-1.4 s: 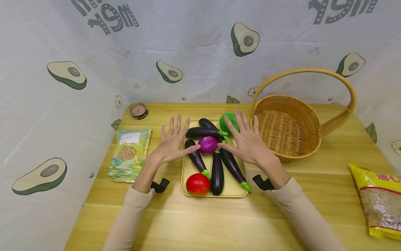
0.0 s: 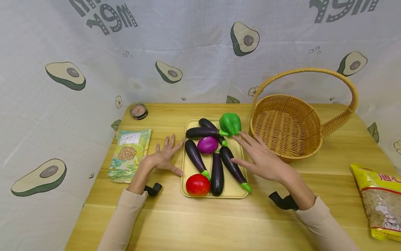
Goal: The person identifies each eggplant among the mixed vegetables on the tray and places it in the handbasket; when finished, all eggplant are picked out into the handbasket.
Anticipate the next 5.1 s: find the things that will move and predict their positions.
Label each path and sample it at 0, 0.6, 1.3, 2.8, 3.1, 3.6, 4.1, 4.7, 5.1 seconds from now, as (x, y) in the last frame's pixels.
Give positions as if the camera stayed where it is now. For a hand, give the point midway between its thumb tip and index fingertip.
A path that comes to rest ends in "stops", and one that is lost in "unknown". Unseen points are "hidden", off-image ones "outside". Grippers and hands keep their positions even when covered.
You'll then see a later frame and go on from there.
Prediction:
dark purple eggplant: (233, 167) (233, 167) (234, 168) (278, 122) (286, 117) (286, 114) (284, 116) stops
right hand: (241, 148) (237, 156) (236, 159) (281, 119) (287, 112) stops

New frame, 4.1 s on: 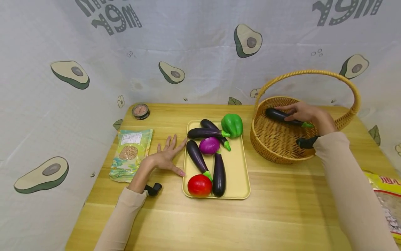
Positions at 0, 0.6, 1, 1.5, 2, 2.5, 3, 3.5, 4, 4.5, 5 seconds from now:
dark purple eggplant: (219, 175) (219, 175) (219, 175) (219, 175) (219, 175) (219, 175) (219, 175) (219, 175) (220, 175) (226, 175) (251, 146)
right hand: (288, 113) (289, 114) (289, 113) (283, 109) (262, 134) (236, 166) (228, 181) (226, 186) (227, 187) (231, 185) (257, 151)

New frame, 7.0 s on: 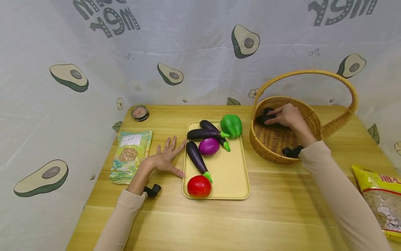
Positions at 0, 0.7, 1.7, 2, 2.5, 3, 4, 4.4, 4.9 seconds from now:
dark purple eggplant: (273, 121) (273, 126) (268, 130) stops
dark purple eggplant: (206, 134) (206, 134) (206, 134) (206, 134) (206, 134) (204, 133) (204, 133) (206, 129) (227, 123)
right hand: (275, 119) (276, 120) (264, 121) (237, 121) (208, 127) (204, 132) (204, 134) (207, 129) (229, 123)

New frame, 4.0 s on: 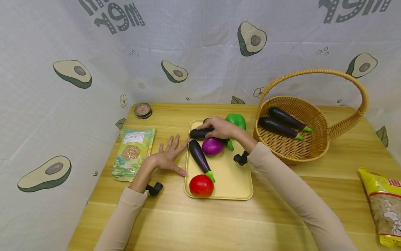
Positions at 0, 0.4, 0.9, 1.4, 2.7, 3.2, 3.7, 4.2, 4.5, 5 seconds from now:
dark purple eggplant: (207, 132) (209, 128) (230, 122) (260, 128) (291, 119) (285, 126) (284, 127) stops
right hand: (208, 133) (211, 128) (233, 122) (266, 126) (295, 115) (287, 122) (287, 123) (283, 116) (269, 120) (231, 120)

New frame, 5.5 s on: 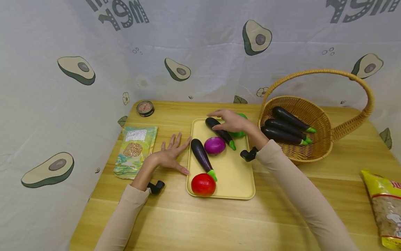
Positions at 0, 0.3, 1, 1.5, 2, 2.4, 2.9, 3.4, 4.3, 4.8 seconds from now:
dark purple eggplant: (221, 131) (220, 131) (220, 132) (220, 133) (220, 130) (233, 127) (265, 127) (287, 129) (293, 125) (286, 125)
right hand: (218, 122) (217, 123) (217, 125) (217, 124) (217, 124) (227, 122) (260, 123) (288, 123) (290, 116) (282, 121)

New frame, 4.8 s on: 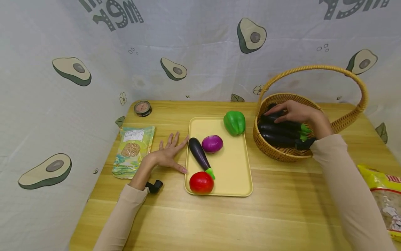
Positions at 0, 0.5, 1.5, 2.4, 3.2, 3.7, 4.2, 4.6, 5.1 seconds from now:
dark purple eggplant: (200, 155) (200, 155) (200, 155) (200, 156) (200, 156) (200, 153) (202, 143) (235, 133) (282, 131)
right hand: (278, 118) (278, 118) (219, 136) (199, 146) (197, 149) (198, 144) (205, 132) (239, 120) (288, 115)

